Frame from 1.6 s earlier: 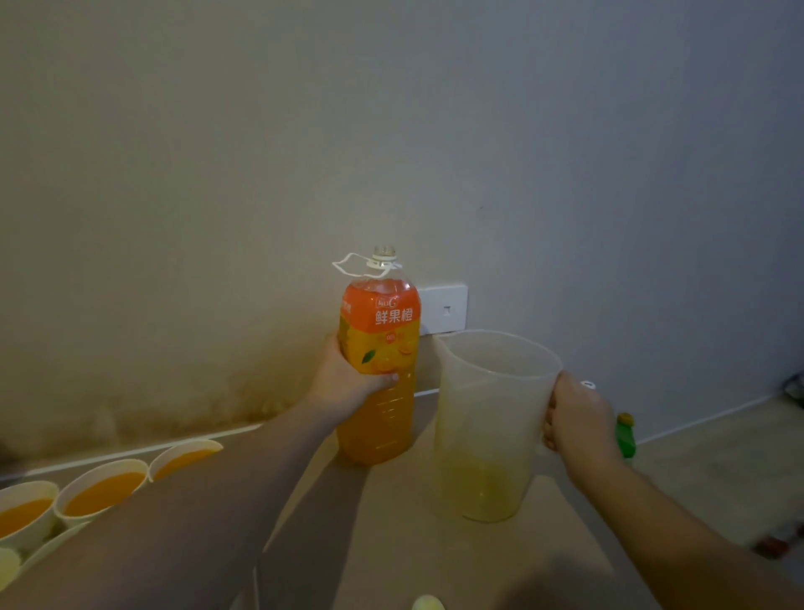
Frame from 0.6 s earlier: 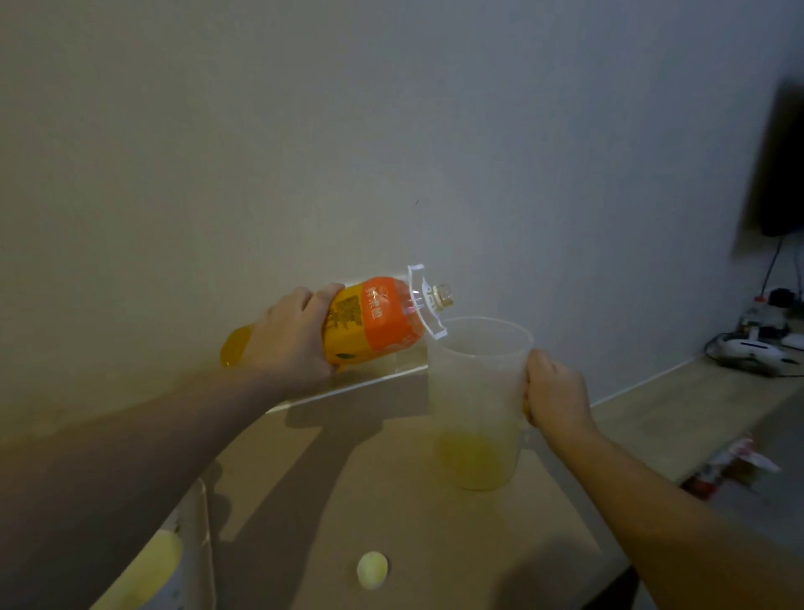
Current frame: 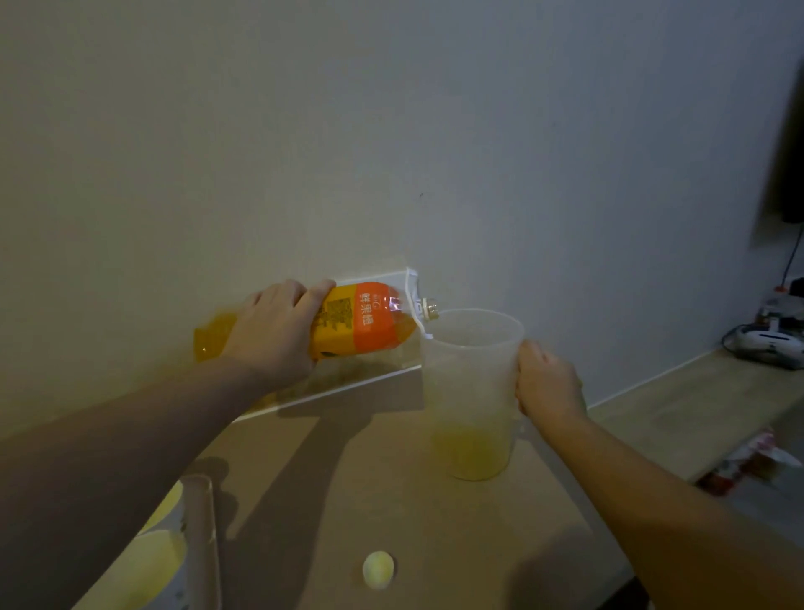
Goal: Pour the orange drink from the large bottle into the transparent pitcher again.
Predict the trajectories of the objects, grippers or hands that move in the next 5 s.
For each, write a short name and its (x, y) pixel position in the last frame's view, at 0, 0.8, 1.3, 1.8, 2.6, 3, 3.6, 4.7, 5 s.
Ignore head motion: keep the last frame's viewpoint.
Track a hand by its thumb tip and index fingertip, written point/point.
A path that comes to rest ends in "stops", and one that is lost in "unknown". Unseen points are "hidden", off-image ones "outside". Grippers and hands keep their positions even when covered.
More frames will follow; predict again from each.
left hand: (329, 351)/(327, 277) (319, 347)/(326, 275) (315, 348)/(324, 276) stops

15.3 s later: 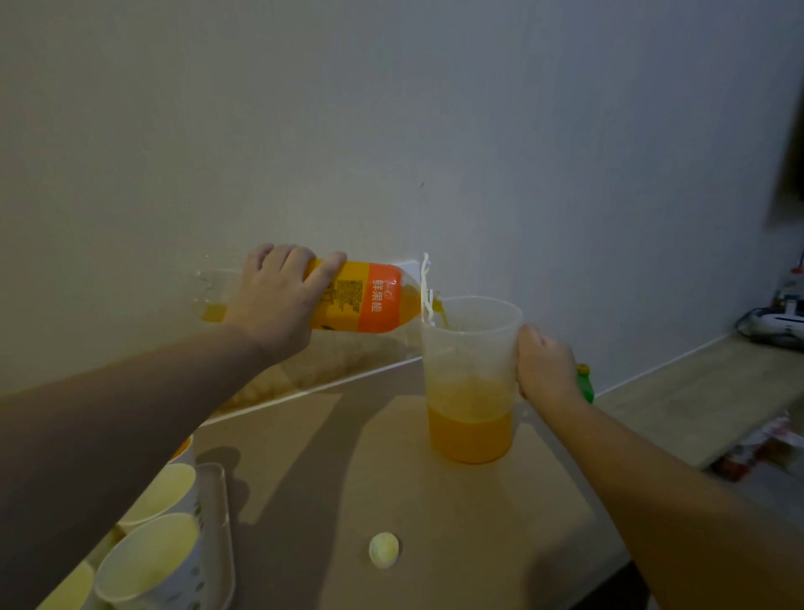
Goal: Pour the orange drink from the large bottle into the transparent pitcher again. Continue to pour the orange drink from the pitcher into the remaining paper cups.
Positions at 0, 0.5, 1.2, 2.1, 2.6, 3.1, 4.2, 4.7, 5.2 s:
large orange drink bottle: (314, 293) (314, 294) (314, 294) (313, 306) (317, 322) (344, 321) (325, 336) (323, 338) (322, 342)
transparent plastic pitcher: (471, 379) (471, 379) (471, 379) (471, 379) (472, 378) (471, 379) (449, 373) (441, 377) (350, 398)
left hand: (304, 324)/(331, 255) (308, 326)/(332, 255) (309, 326)/(333, 255) (315, 337)/(326, 264) (340, 349)/(322, 277) (367, 335)/(318, 278) (354, 340)/(297, 322) (317, 341)/(269, 298) (135, 362)/(134, 321)
right hand: (527, 331)/(518, 362) (527, 331)/(518, 361) (527, 329)/(519, 362) (527, 330)/(519, 361) (528, 330)/(520, 359) (529, 330)/(518, 364) (498, 321)/(496, 354) (487, 337)/(489, 352) (394, 314)/(405, 335)

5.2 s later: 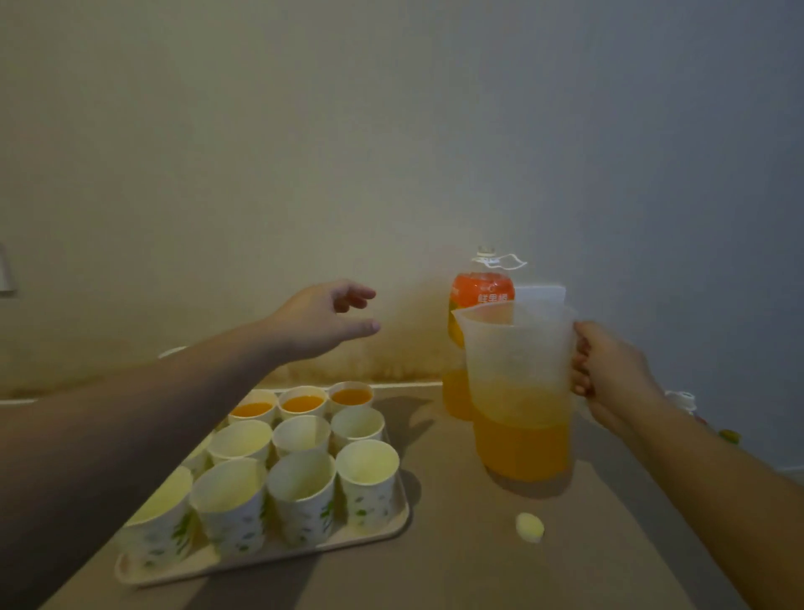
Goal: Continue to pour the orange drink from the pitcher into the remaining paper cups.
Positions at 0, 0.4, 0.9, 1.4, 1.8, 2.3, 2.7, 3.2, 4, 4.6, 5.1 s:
transparent plastic pitcher: (520, 390) (412, 334) (266, 324) (233, 336) (236, 346) (240, 345) (240, 338) (273, 340) (302, 351) (308, 355) (309, 356)
leaf-patterned paper cup: (196, 462) (196, 462) (196, 462) (196, 462) (196, 462) (179, 449) (136, 422) (154, 375) (183, 389) (187, 397) (188, 399)
left hand: (381, 323)/(375, 294) (246, 330)/(244, 296) (124, 420)/(135, 370) (151, 490)/(172, 432) (171, 489)/(183, 429) (178, 483)/(173, 421) (132, 452)/(133, 392) (156, 403)/(150, 340) (186, 419)/(180, 355) (192, 425)/(182, 363) (193, 427)/(183, 363)
right hand: (572, 327)/(584, 347) (469, 253)/(480, 277) (325, 241)/(329, 265) (288, 256)/(288, 277) (289, 263)/(291, 285) (292, 262)/(296, 284) (287, 250)/(287, 272) (292, 246)/(302, 265) (289, 264)/(300, 279) (284, 272)/(294, 285) (283, 271)/(293, 282)

